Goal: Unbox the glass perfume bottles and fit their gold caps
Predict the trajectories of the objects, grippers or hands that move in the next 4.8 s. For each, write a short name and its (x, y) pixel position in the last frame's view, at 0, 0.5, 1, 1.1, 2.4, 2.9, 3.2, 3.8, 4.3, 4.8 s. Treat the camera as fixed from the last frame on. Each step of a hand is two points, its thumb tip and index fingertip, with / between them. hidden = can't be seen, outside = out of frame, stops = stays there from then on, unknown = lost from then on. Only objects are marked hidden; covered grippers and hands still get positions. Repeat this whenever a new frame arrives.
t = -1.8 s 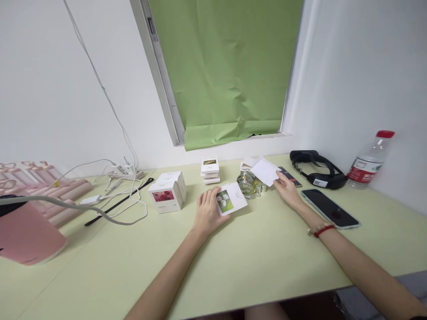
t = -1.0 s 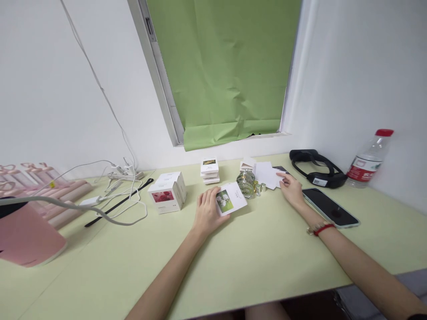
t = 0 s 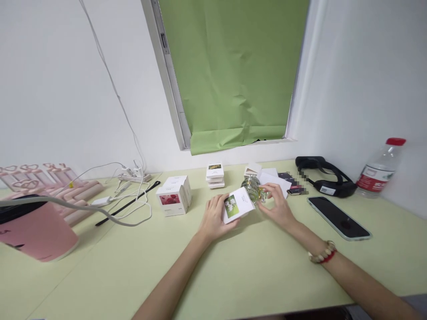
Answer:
white perfume box with green picture: (238, 205) (240, 214) (218, 203) (213, 201) (221, 159) (216, 164) stops
left hand: (237, 219)/(231, 195) (234, 222)/(236, 204) (218, 212)/(223, 203) (216, 210)/(219, 200) (213, 208)/(215, 203) stops
right hand: (261, 202)/(258, 188) (249, 214)/(245, 200) (226, 201)/(224, 206) (219, 202)/(218, 206) (229, 165)/(227, 167) (228, 164)/(228, 164) (227, 165)/(228, 166) (230, 165)/(229, 165) (228, 162)/(225, 159) (217, 163)/(216, 164)

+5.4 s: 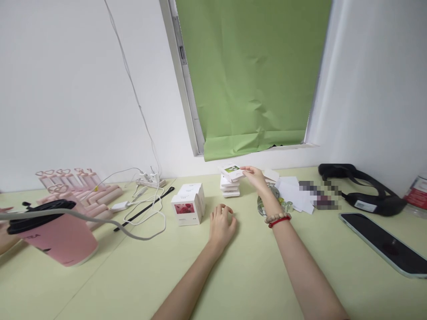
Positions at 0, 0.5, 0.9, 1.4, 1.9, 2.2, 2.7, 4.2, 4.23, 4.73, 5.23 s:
white perfume box with red picture: (185, 211) (185, 211) (185, 211) (185, 211) (185, 211) (185, 211) (187, 203) (217, 212) (216, 212) (219, 214) (223, 214)
left hand: (231, 217)/(233, 214) (230, 218)/(233, 214) (231, 218)/(233, 214) (230, 218)/(233, 214) (231, 218)/(233, 214) (231, 218)/(233, 214) (200, 197)/(188, 187) (222, 209)/(209, 195) (223, 209)/(209, 195) (225, 210)/(207, 194) (222, 203)/(214, 196)
right hand: (244, 172)/(240, 169) (244, 182)/(237, 183) (240, 180)/(233, 180) (240, 178)/(235, 174) (238, 174)/(233, 174) (238, 175)/(233, 174) (243, 166)/(238, 166) (213, 207)/(211, 202) (213, 207)/(211, 202) (213, 207)/(207, 197) (206, 199)/(210, 195)

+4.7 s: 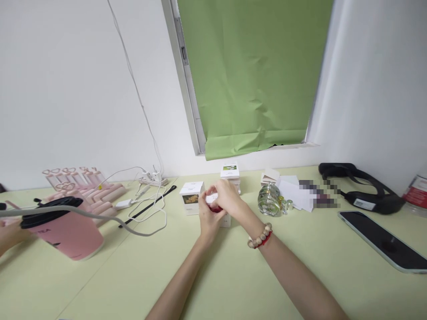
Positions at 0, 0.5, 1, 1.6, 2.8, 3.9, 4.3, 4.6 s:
white perfume box with red picture: (220, 212) (224, 212) (231, 210) (232, 210) (231, 210) (234, 208) stops
left hand: (226, 207)/(209, 191) (223, 200)/(215, 193) (229, 204)/(232, 197) (229, 205)/(227, 199) (223, 198)/(219, 204) (230, 202)/(231, 201) stops
right hand: (214, 204)/(208, 195) (208, 196)/(211, 193) (225, 188)/(224, 189) (233, 195)/(230, 192) (235, 200)/(233, 194) (238, 205)/(232, 194) (238, 209)/(226, 199) (235, 207)/(230, 199)

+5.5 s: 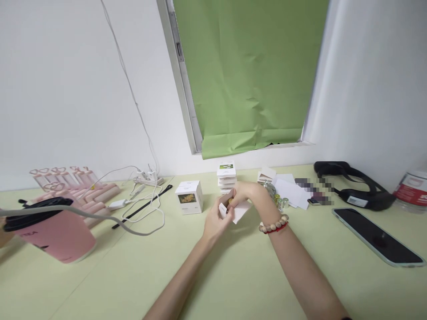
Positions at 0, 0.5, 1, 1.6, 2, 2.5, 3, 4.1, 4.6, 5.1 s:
white perfume box with red picture: (235, 208) (230, 207) (229, 205) (228, 202) (223, 199) (217, 200) (212, 198) stops
round pink glass perfume bottle: (228, 202) (227, 198) (227, 194) (228, 188) (231, 179) (238, 189) (236, 206) (235, 211) (228, 208) (231, 215)
gold perfume cap: (231, 202) (230, 192) (229, 182) (231, 169) (237, 161) (236, 170) (236, 190) (234, 204) (224, 188) (219, 199)
left hand: (232, 208)/(229, 197) (234, 210)/(229, 195) (231, 207)/(225, 194) (230, 205)/(225, 200) (226, 203)/(218, 199) (222, 204)/(217, 196) (236, 210)/(229, 196) (237, 212)/(238, 205) (238, 206)/(234, 202) (236, 205)/(237, 213)
right hand: (232, 210)/(234, 205) (231, 205)/(236, 204) (226, 182)/(230, 187) (227, 171)/(228, 177) (234, 160)/(233, 165) (234, 172)/(236, 176) (230, 194)/(235, 196) (231, 207)/(230, 202) (225, 198)/(220, 192) (215, 193)/(216, 190)

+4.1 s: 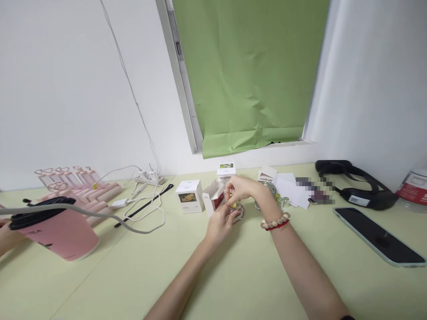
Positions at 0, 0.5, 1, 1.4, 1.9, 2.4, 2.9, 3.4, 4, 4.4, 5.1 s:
round pink glass perfume bottle: (235, 211) (227, 207) (230, 214) (227, 213) (228, 216) (225, 217) (226, 216) (231, 218) (238, 217) stops
gold perfume cap: (234, 204) (223, 187) (219, 198) (215, 191) (214, 191) (214, 189) (217, 188) (222, 182) (237, 183) (235, 184) (244, 176)
left hand: (237, 211)/(238, 204) (238, 205)/(234, 202) (235, 204)/(237, 213) (231, 203)/(231, 215) (228, 207)/(236, 214) (227, 207)/(236, 214) (228, 206)/(234, 208) (233, 208)/(238, 210) (244, 213)/(244, 217) (246, 218)/(244, 203) (185, 217)/(187, 216)
right hand: (231, 206)/(229, 201) (224, 197)/(220, 192) (214, 193)/(216, 189) (210, 202)/(219, 200) (207, 202)/(215, 204) (205, 201)/(216, 202) (211, 200)/(228, 193) (214, 193)/(230, 191) (234, 193)/(231, 187) (233, 193)/(230, 189) (243, 184)/(233, 187)

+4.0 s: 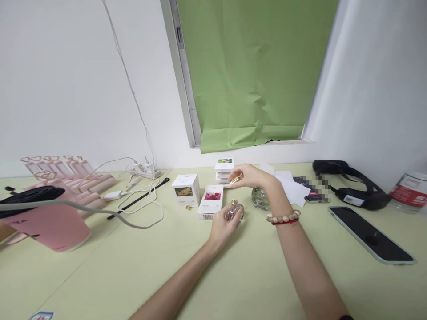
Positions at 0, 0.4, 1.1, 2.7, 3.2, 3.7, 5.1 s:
round pink glass perfume bottle: (234, 213) (239, 213) (237, 215) hidden (262, 214) stops
gold perfume cap: (235, 180) (233, 180) (242, 172) hidden hidden (232, 207) (237, 211)
left hand: (241, 209)/(240, 213) (242, 214)/(241, 200) (180, 212)/(182, 211) (189, 209)/(189, 209) (191, 210)/(192, 211) stops
right hand: (232, 189)/(229, 183) (231, 189)/(227, 184) (241, 180)/(231, 183) unknown

